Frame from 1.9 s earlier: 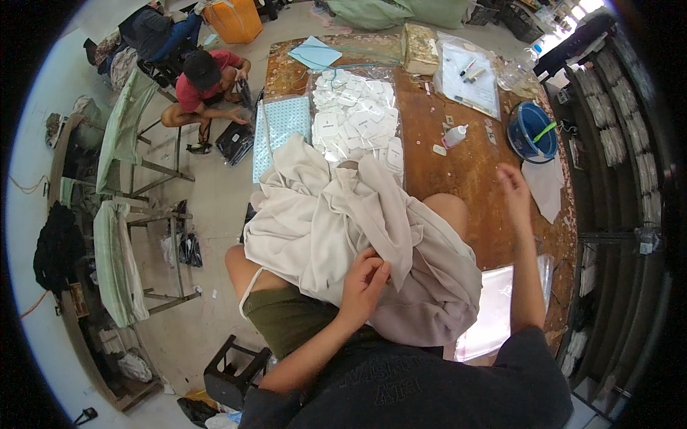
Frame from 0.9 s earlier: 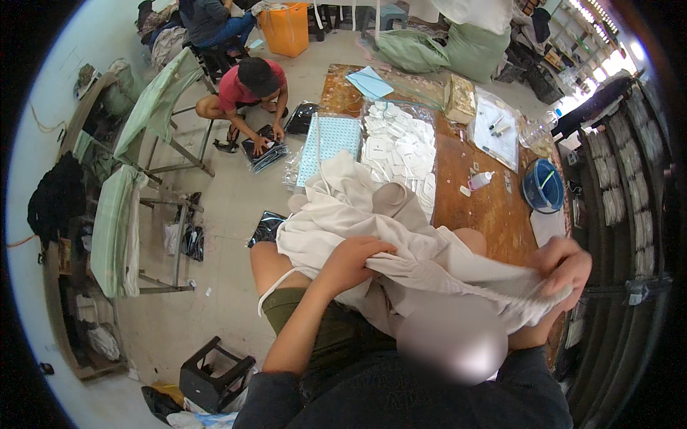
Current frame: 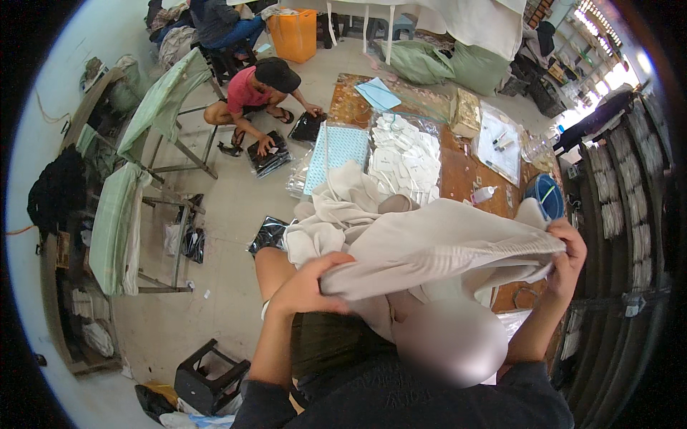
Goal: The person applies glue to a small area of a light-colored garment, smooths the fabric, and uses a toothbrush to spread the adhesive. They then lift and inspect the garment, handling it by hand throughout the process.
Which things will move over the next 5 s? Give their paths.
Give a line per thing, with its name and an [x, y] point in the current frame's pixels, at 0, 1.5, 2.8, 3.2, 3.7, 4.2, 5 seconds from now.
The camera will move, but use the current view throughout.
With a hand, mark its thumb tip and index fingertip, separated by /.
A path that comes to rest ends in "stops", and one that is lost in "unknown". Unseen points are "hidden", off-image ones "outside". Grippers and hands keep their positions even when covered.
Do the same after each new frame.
cream long-sleeved blouse: [440, 247] [427, 260] [369, 218] [352, 212] [349, 200] [385, 188] [504, 253]
teal wire hanger: [413, 104] [413, 104] [413, 104] [399, 108] [441, 122] [458, 225] [550, 291]
left hand: [342, 280]/[352, 265] [279, 327]/[265, 313] [288, 232]/[281, 231] [283, 235]/[275, 238] [280, 146]/[273, 142] [346, 47]/[334, 39] [462, 189]/[460, 151]
right hand: [551, 252]/[552, 235] [561, 273]/[565, 261] [415, 129]/[413, 120] [408, 116]/[408, 113] [455, 145]/[447, 138] [471, 256]/[459, 246] [511, 292]/[519, 259]

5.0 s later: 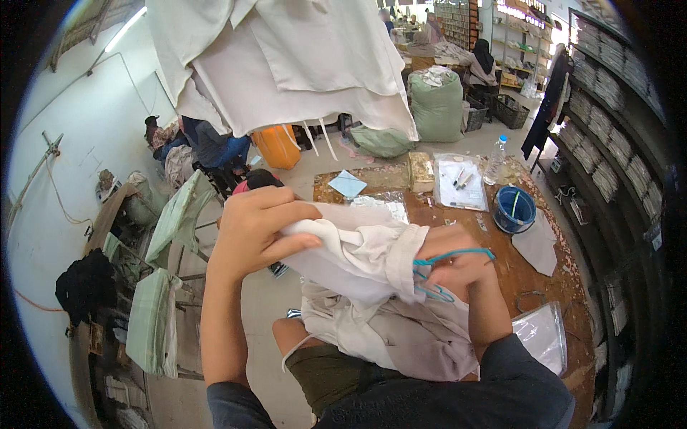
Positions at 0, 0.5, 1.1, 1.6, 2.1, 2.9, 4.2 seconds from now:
cream long-sleeved blouse: [360, 255] [291, 260] [317, 200] [342, 187] [299, 92] [261, 13] [247, 81]
teal wire hanger: [432, 270] [345, 245] [287, 131] [248, 96] outside hidden hidden
taupe garment with elastic waistband: [424, 338] [424, 338] [424, 338] [424, 338] [424, 338] hidden [393, 308]
left hand: [313, 233]/[307, 219] [214, 204]/[208, 204] [199, 147]/[192, 165] [200, 131]/[209, 153] [131, 64]/[130, 58] [131, 28]/[119, 28] [364, 322]/[361, 308]
right hand: [424, 286]/[413, 261] [359, 290]/[348, 271] [366, 126]/[359, 95] [378, 104]/[375, 85] outside unknown

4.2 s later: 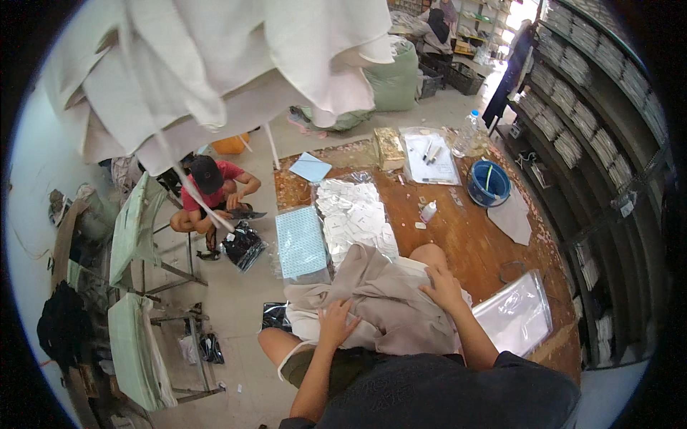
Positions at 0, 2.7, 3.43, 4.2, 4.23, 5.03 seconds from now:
taupe garment with elastic waistband: [386, 300] [274, 168] [637, 191] [433, 231] [438, 227] [393, 243]

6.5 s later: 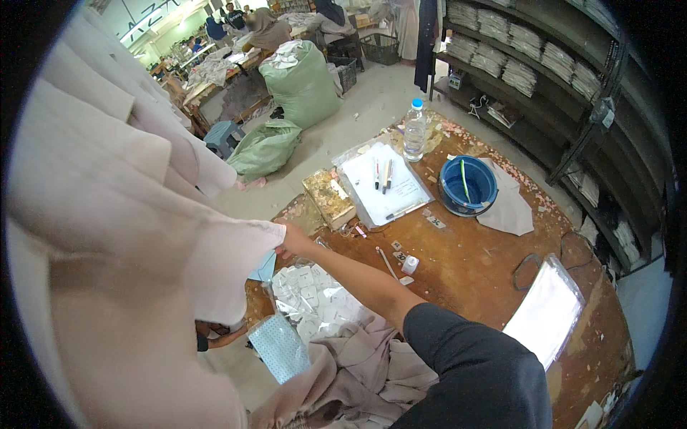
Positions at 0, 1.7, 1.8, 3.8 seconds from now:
taupe garment with elastic waistband: [161, 322] outside outside hidden
right hand: [274, 237]/[273, 234] [488, 364]/[495, 350] [485, 371]/[490, 358] [524, 322]/[540, 282]

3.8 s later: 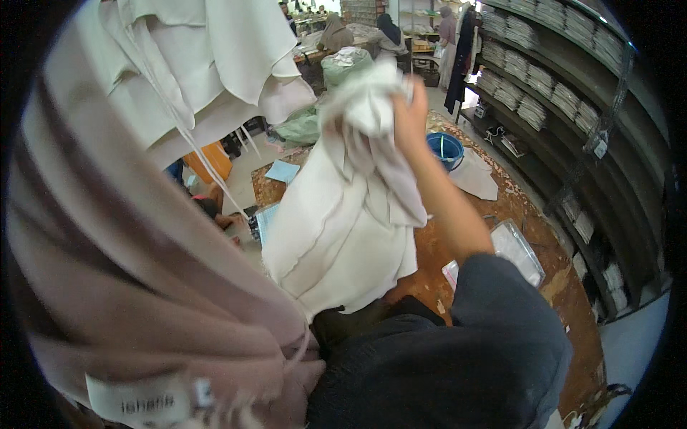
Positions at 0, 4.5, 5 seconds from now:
cream garment with ties: [343, 204] [360, 282] [360, 282]
right hand: [392, 96]/[395, 83] [337, 358]/[362, 353] [286, 397]/[336, 393]

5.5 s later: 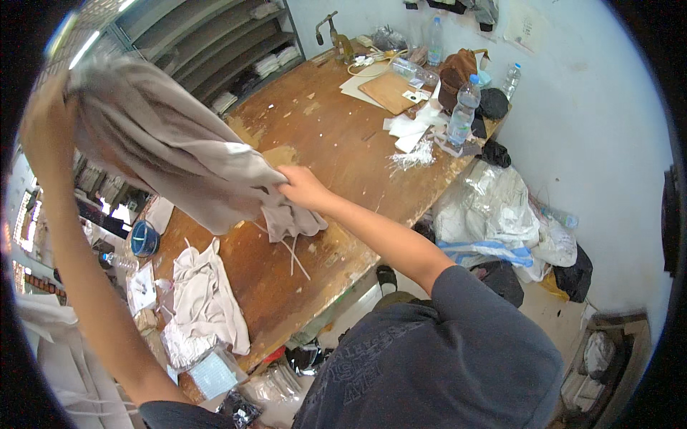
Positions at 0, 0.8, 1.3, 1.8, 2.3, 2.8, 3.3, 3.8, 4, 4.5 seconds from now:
taupe garment with elastic waistband: [188, 156] [304, 191] [284, 199] [269, 193] [269, 204] [264, 203] [244, 195] [236, 226] [258, 233] [258, 227]
gray wire hanger: hidden [261, 229] [271, 188] [274, 212] [303, 181] [282, 170] [286, 105] [300, 193] [311, 203] [312, 205]
right hand: [278, 192]/[273, 182] [315, 237]/[308, 227] [305, 194]/[300, 174] [312, 190]/[320, 180] [311, 160]/[300, 169] [279, 210]/[279, 196] [265, 142]/[255, 130] [265, 162]/[257, 156] [277, 187]/[272, 181] [301, 224]/[298, 226]

